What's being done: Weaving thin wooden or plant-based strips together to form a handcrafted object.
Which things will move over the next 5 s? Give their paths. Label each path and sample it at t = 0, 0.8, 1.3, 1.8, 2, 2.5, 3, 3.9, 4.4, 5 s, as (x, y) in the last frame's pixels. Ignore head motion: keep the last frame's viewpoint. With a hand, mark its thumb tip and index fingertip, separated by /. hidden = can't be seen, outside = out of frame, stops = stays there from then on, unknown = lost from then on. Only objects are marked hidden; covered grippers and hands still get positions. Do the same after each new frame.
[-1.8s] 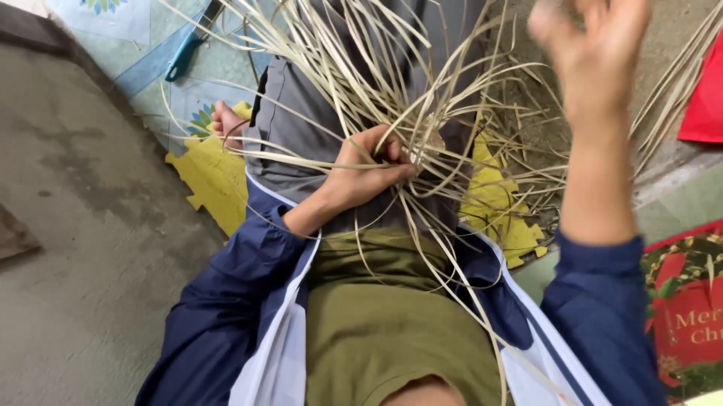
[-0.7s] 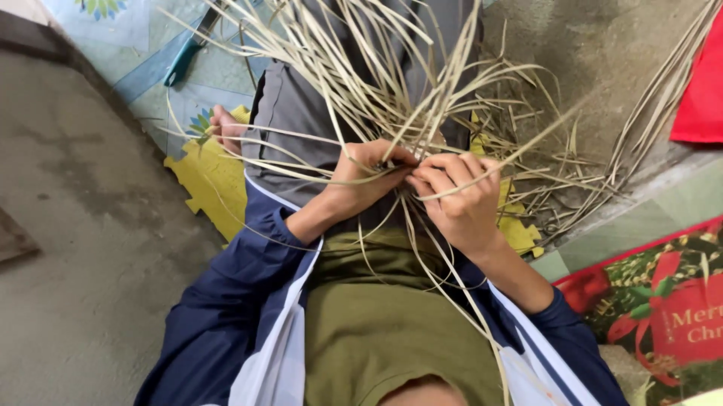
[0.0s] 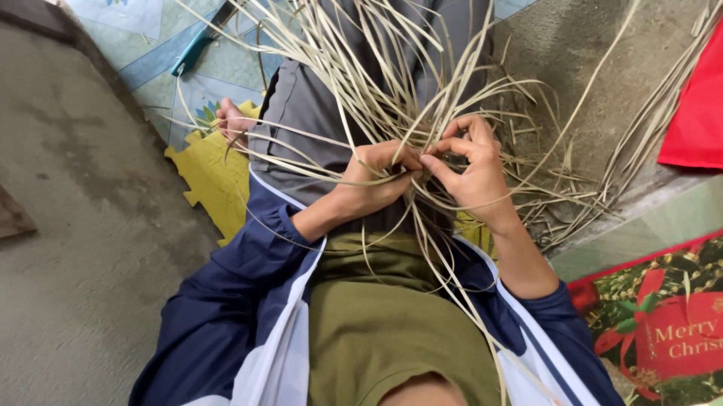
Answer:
woven basket with long loose strips: (423, 144) (427, 154) (431, 154) (435, 155) (437, 155) (434, 151) (437, 152) (426, 148) (424, 146) (415, 154)
right hand: (420, 159)/(429, 155) (425, 186)/(421, 185) (428, 180)/(428, 182) (435, 170)/(436, 170) (425, 191)/(424, 192) (430, 179)/(436, 165) (541, 132)/(543, 116) (432, 170)/(432, 157) (421, 175)/(426, 171) (399, 155)/(400, 152)

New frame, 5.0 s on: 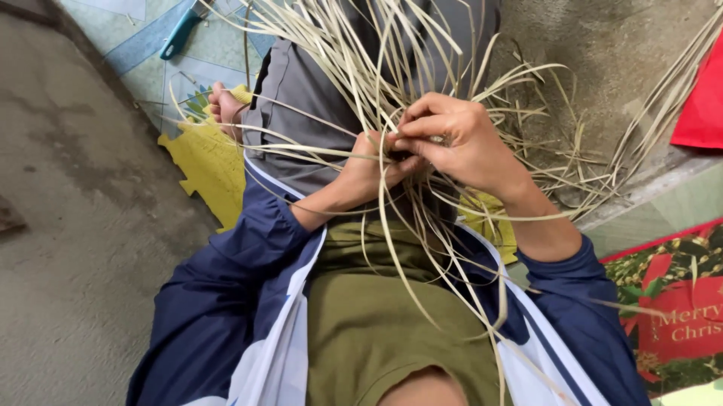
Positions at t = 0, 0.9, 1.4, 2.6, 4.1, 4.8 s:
woven basket with long loose strips: (416, 141) (436, 136) (438, 143) (438, 140) (436, 133) (437, 133)
right hand: (399, 142)/(400, 140) (428, 151)/(434, 144) (422, 172)/(432, 176) (431, 154)/(440, 156) (425, 150)/(439, 146) (437, 172)/(429, 166)

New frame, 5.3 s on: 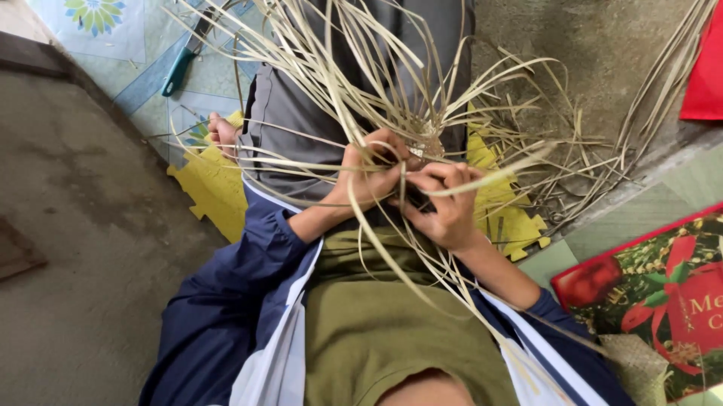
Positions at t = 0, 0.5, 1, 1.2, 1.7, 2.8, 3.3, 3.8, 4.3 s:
woven basket with long loose strips: (423, 142) (409, 140) (415, 140) (416, 139) (415, 138) (419, 143) (419, 143) (420, 141) (432, 129)
left hand: (420, 163)/(409, 158) (397, 148)/(385, 139) (402, 154)/(395, 144) (406, 161)/(404, 149) (413, 167)/(411, 156) (413, 168)/(412, 154) (413, 165)/(410, 154) (413, 164)/(406, 149) (438, 147)/(427, 122)
right hand: (395, 200)/(404, 175) (429, 194)/(416, 181) (413, 168)/(419, 146) (414, 167)/(417, 150) (416, 168)/(418, 157) (415, 165)/(425, 158) (415, 171)/(419, 168) (405, 183)/(409, 171) (419, 170)/(430, 164)

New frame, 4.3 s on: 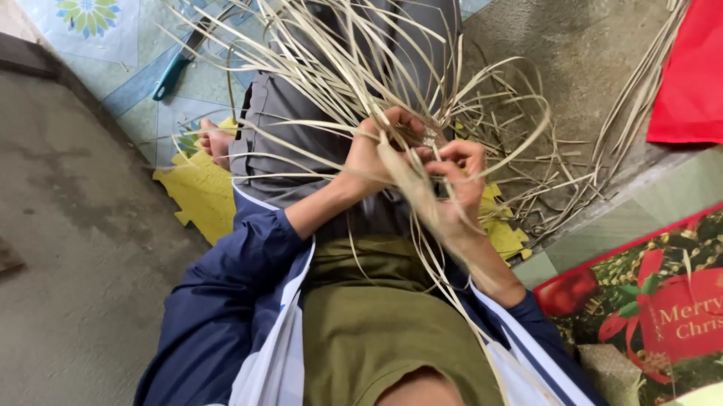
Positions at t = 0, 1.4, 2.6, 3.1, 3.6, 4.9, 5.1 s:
woven basket with long loose strips: (427, 135) (420, 144) (429, 151) (427, 153) (429, 152) (417, 145) (417, 137)
left hand: (433, 152)/(422, 129) (422, 157)/(415, 136) (415, 159)/(406, 148) (420, 164)/(413, 154) (424, 166)/(422, 154) (382, 115)/(376, 111) (332, 55)/(333, 42)
right hand: (414, 175)/(424, 169) (689, 224)/(711, 198) (491, 179)/(500, 166) (431, 179)/(431, 176) (447, 170)/(444, 166) (419, 188)/(413, 180) (431, 179)/(428, 168)

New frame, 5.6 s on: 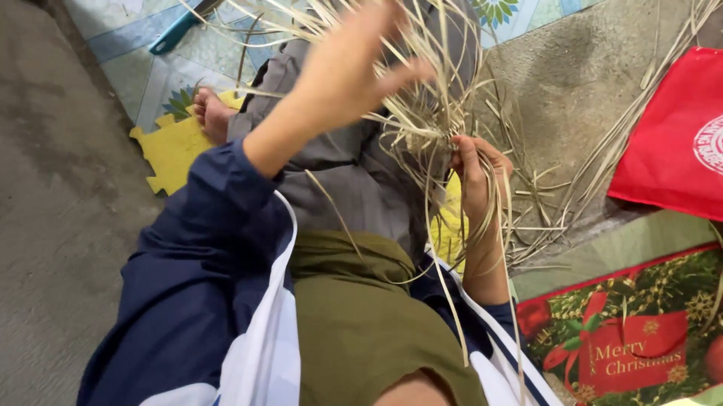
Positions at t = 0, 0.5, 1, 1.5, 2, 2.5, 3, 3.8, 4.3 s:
woven basket with long loose strips: (435, 130) (435, 124) (436, 130) (438, 128) (437, 132) (439, 128) (441, 127) (438, 126) (427, 112)
left hand: (427, 73)/(397, 35) (423, 125)/(426, 121) (416, 125)/(412, 126) (415, 117)/(407, 118) (415, 134)/(417, 129) (430, 138)/(418, 129) (441, 135)/(440, 119) (443, 125)/(433, 117) (424, 113)/(417, 108)
right hand: (462, 142)/(453, 140) (459, 131)/(454, 131) (456, 137)/(453, 136) (456, 139)/(453, 135) (446, 148)/(446, 142) (432, 147)/(437, 141) (428, 147)/(431, 145) (414, 156)/(415, 156) (427, 150)/(438, 130)

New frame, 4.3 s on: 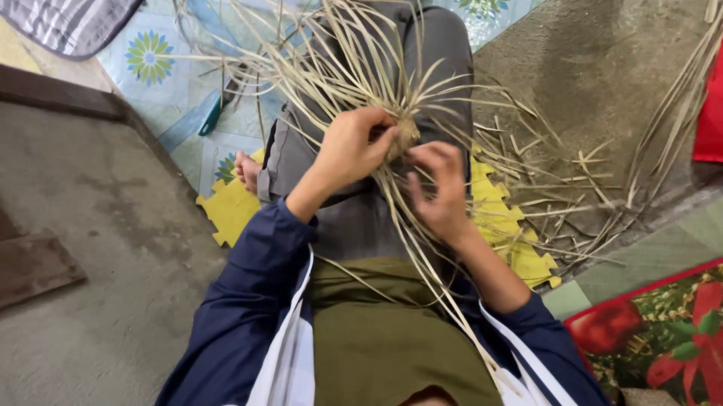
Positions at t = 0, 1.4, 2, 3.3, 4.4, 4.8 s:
woven basket with long loose strips: (400, 135) (368, 171) (391, 154) (405, 157) (423, 145) (420, 145)
left hand: (396, 138)/(390, 134) (357, 178)/(356, 180) (369, 165)/(367, 164) (388, 161)/(388, 159) (404, 152)/(404, 153) (402, 147)/(405, 146)
right hand: (412, 170)/(414, 149) (390, 47)/(336, 76) (411, 35)/(424, 10) (426, 147)/(428, 141) (447, 129)/(471, 102) (418, 161)/(444, 147)

